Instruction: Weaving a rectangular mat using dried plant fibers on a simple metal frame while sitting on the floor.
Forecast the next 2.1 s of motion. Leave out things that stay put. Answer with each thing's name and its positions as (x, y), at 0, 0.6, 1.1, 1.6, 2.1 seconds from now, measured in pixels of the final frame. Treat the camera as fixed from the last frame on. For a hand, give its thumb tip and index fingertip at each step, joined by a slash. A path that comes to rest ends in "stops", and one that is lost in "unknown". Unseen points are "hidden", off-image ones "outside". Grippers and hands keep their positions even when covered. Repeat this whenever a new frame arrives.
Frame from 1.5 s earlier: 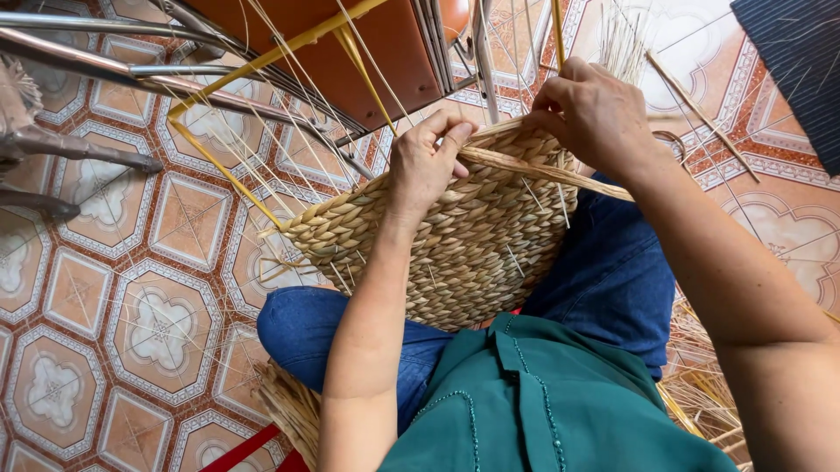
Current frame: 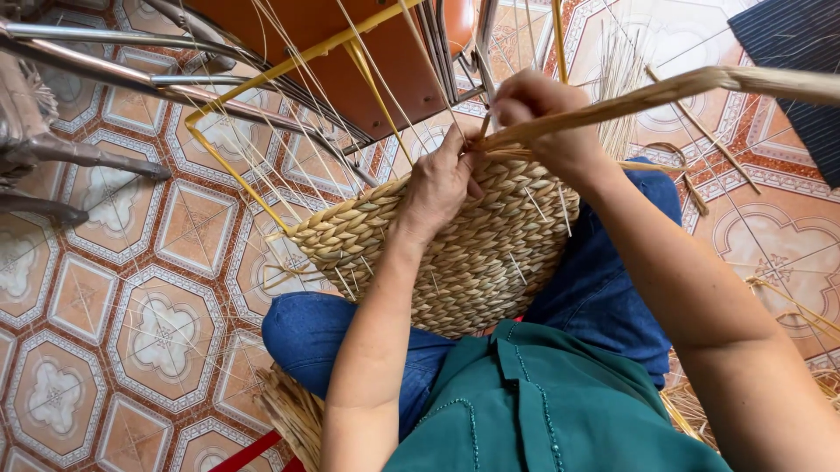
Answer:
long dried plant fiber strand: (656, 94) (673, 137) (648, 116) (663, 112) (661, 195)
long dried plant fiber strand: (630, 165) (652, 187) (672, 207) (602, 135) (541, 73)
left hand: (480, 153)/(483, 138) (504, 141)/(508, 126) (501, 147)/(488, 123) (510, 132)/(501, 135) (500, 122)/(496, 124)
right hand: (496, 113)/(496, 106) (527, 155)/(522, 120) (537, 153)/(560, 144) (520, 132)/(530, 121) (535, 114)/(529, 112)

